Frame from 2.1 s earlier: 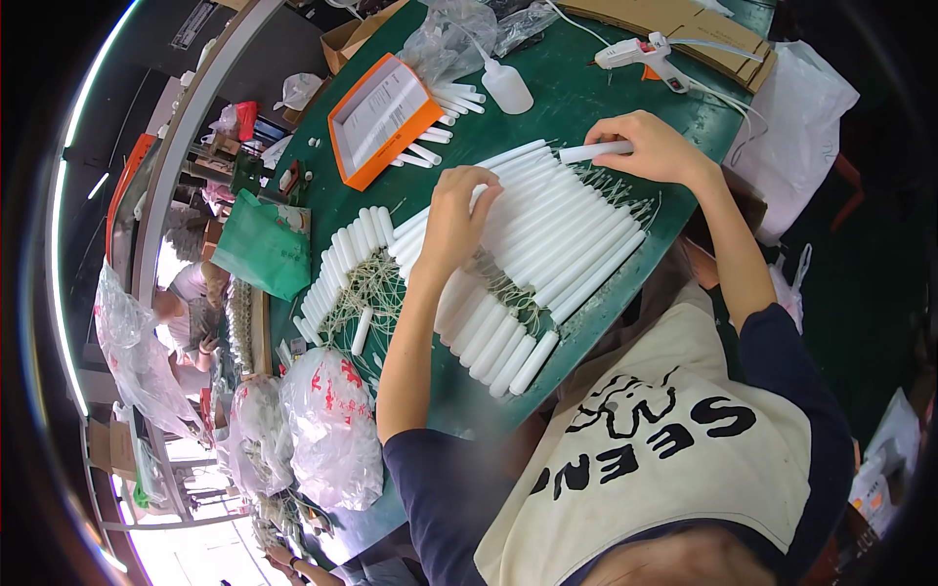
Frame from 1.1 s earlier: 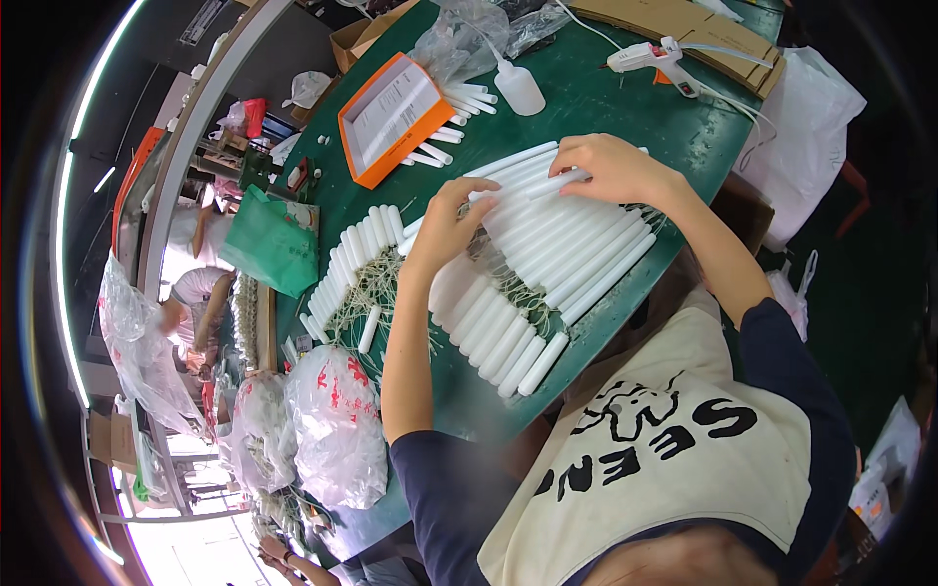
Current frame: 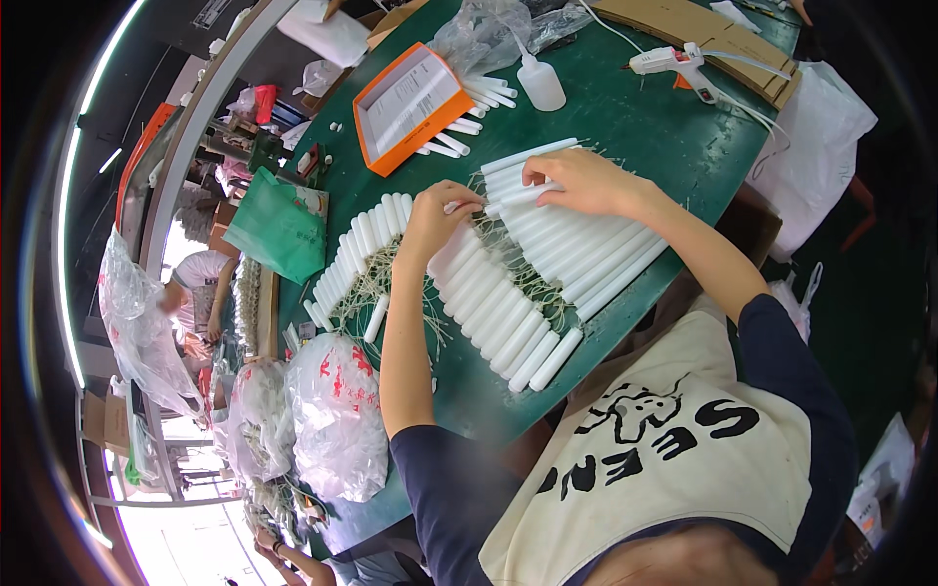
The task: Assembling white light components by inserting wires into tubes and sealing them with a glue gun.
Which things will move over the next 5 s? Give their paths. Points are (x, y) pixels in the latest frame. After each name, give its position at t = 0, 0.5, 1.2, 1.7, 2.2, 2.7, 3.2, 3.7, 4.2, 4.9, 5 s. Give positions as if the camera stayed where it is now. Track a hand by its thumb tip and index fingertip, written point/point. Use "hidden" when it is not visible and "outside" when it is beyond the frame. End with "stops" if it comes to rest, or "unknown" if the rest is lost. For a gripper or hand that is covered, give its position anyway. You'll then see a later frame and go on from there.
long white candle tube: (533, 192) (517, 182) (515, 180) (507, 183) (501, 174) (506, 180) (505, 179) (503, 178) (498, 174) (509, 173) (509, 173)
left hand: (476, 208)/(479, 196) (468, 197)/(463, 193) (465, 201)/(461, 196) (458, 201)/(457, 186) (460, 198)/(459, 177) (461, 198)/(450, 178) (461, 197)/(451, 177) (462, 194)/(453, 174) (457, 192)/(451, 170) (452, 191)/(453, 179) (461, 191)/(461, 179)
right hand: (541, 199)/(534, 179) (514, 180)/(507, 166) (511, 187)/(500, 170) (507, 182)/(501, 170) (509, 179)/(500, 164) (510, 177)/(503, 166) (508, 185)/(505, 173) (504, 179)/(501, 171) (506, 176)/(496, 165) (516, 175)/(509, 171) (519, 169)/(513, 165)

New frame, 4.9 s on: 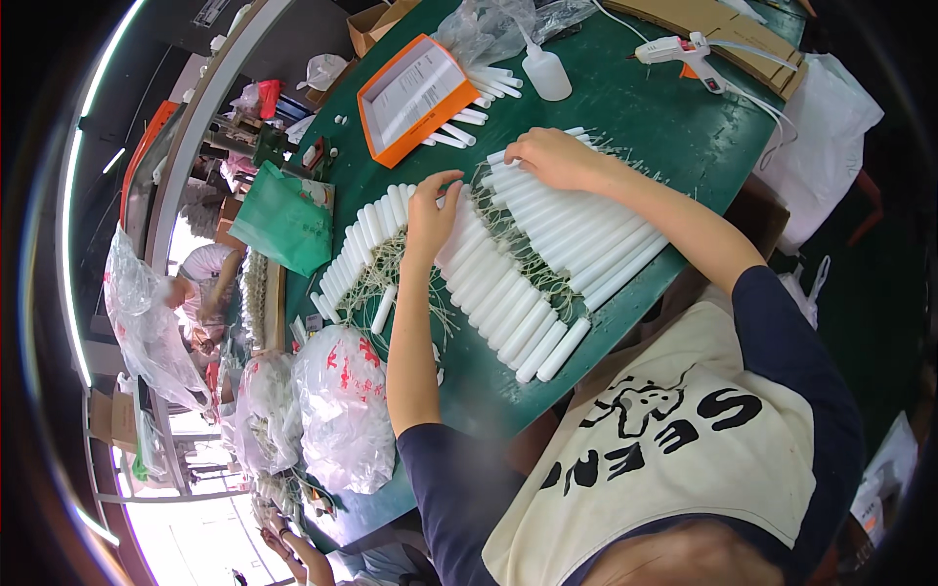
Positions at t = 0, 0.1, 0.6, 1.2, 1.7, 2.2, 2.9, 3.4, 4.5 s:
white hot glue gun: (677, 51) (677, 51) (677, 51) (668, 55) (670, 59) (700, 76) (735, 147) (732, 174) (728, 172)
left hand: (458, 183)/(458, 171) (467, 183)/(466, 171) (527, 182)/(514, 146) (531, 185)/(515, 154) (568, 259)/(554, 213) (647, 280)/(638, 252) (663, 212)/(659, 209) (658, 214)/(656, 209) (655, 214)/(654, 207)
right hand: (522, 166)/(514, 163) (524, 160)/(518, 156) (717, 75)/(727, 68) (685, 78)/(714, 58) (677, 76)/(688, 61) (699, 97)/(714, 87) (735, 162)/(741, 146) (732, 192)/(746, 161) (730, 191)/(749, 164)

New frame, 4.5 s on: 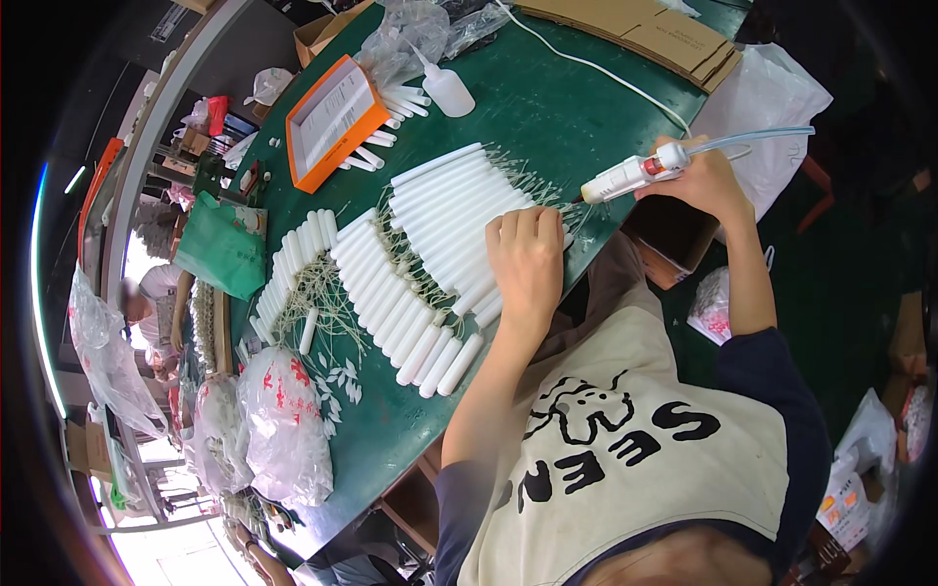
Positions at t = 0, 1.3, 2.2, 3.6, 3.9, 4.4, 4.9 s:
white hot glue gun: (638, 173) (636, 177) (643, 182) (638, 114) (612, 77) (609, 91) (612, 85)
right hand: (639, 192)/(660, 163) (637, 197)/(664, 172) (640, 196)/(660, 175) (634, 136)/(641, 127) (608, 96)/(624, 92) (611, 113)/(627, 102) (635, 192)/(646, 200)

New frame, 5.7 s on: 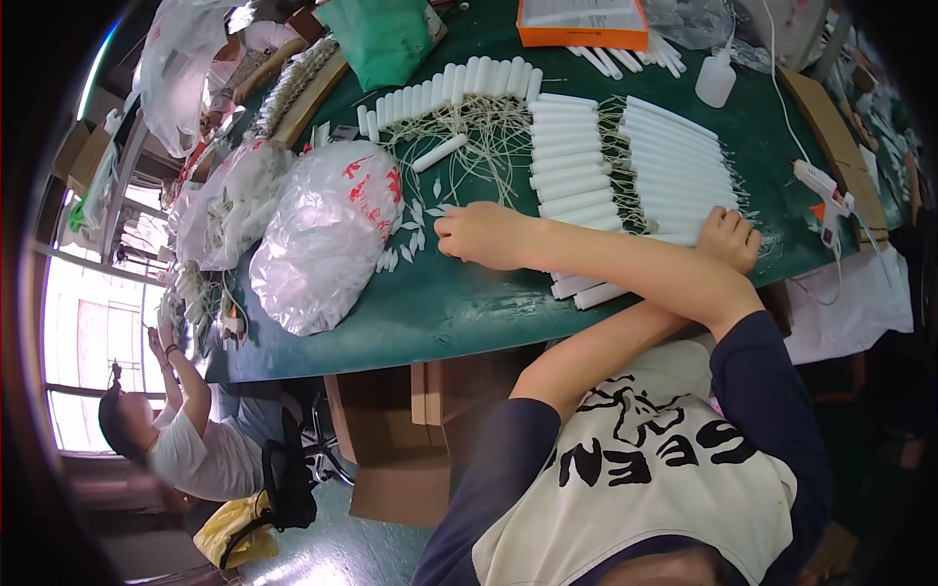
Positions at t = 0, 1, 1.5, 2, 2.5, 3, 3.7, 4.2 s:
long white candle tube: (686, 242) (666, 256) (668, 258) (665, 258) (654, 258) (719, 252) (751, 248) (749, 257)
small flame-shaped plastic tip: (438, 229) (777, 226) (774, 245) (771, 245) (762, 254) (762, 251) (774, 251) (767, 261)
left hand: (749, 248)/(745, 237) (742, 248)/(745, 235) (744, 247)/(750, 240) (743, 249)/(749, 239) (730, 257)/(736, 241) (726, 250)/(731, 235) (752, 255)/(758, 240) (750, 262)/(759, 250)
right hand: (462, 252)/(461, 247) (780, 241)/(784, 225) (775, 251)/(781, 244) (769, 248)/(773, 240) (761, 261)/(766, 253) (762, 259)/(767, 251) (772, 258)/(778, 248) (767, 261)/(770, 260)

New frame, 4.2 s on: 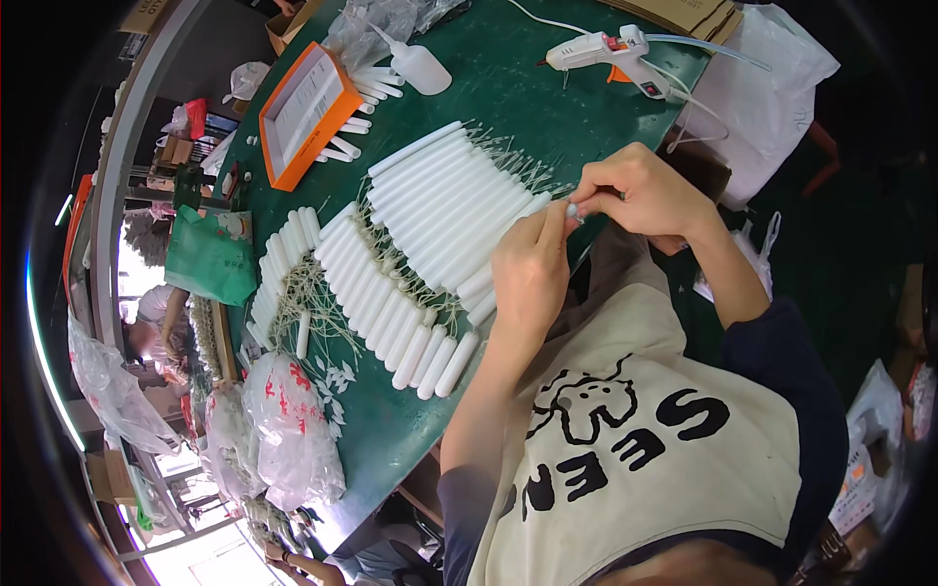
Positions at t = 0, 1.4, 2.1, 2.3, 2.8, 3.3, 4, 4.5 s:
white hot glue gun: (601, 51) (601, 51) (601, 51) (601, 51) (603, 63) (641, 103) (641, 131) (634, 134)
long white candle tube: (566, 214) (565, 219) (548, 221) stops
long white candle tube: (491, 270) (491, 270) (514, 230) (520, 219) (535, 195) (531, 190) (520, 190) (521, 192)
left hand: (568, 221)/(565, 202) (566, 228)/(563, 213) (550, 221)/(545, 205) (551, 205)/(544, 190) (550, 187)/(544, 181) (552, 167)/(543, 166) (536, 169)/(528, 169) (536, 171)/(529, 174)
right hand: (585, 202)/(588, 198) (578, 220)/(581, 208) (658, 96)/(661, 93) (650, 73)/(674, 55) (610, 82)/(630, 69) (639, 119)/(651, 96) (640, 155)/(661, 123) (635, 160)/(657, 122)

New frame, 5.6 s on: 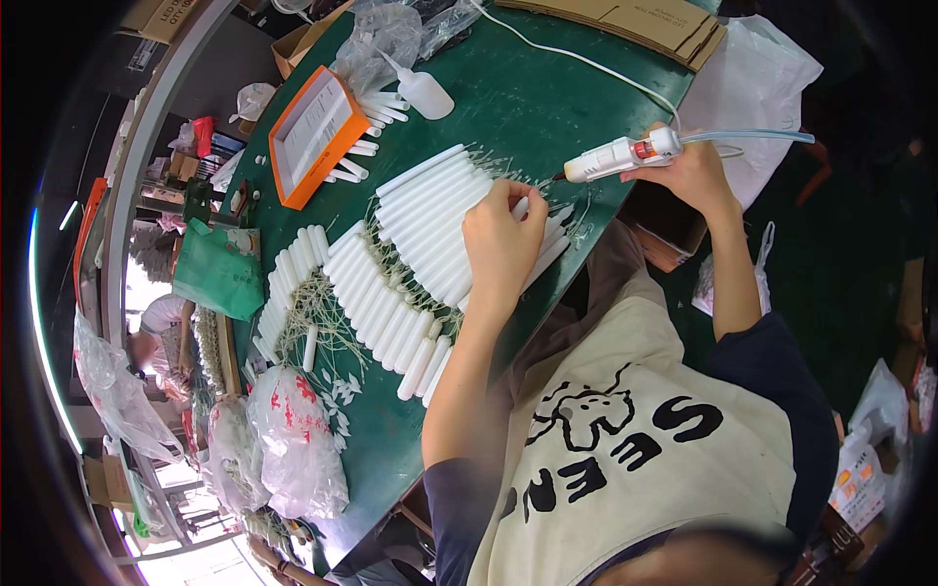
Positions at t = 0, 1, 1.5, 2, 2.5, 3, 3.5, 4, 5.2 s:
white hot glue gun: (624, 155) (623, 157) (627, 156) (592, 78) (576, 74) stops
long white candle tube: hidden (522, 210) (513, 207) (516, 211) (523, 208) (505, 272) hidden hidden (488, 283)
small flame-shaped plastic tip: hidden hidden hidden hidden hidden hidden hidden (346, 375) (563, 168)
right hand: (622, 176)/(645, 135) (621, 176)/(644, 139) (627, 177)/(641, 147) (587, 101)/(606, 95) (585, 95)/(603, 78) (571, 225)/(579, 225) (368, 375)/(359, 377) (364, 369)/(358, 370) (571, 167)/(564, 160)

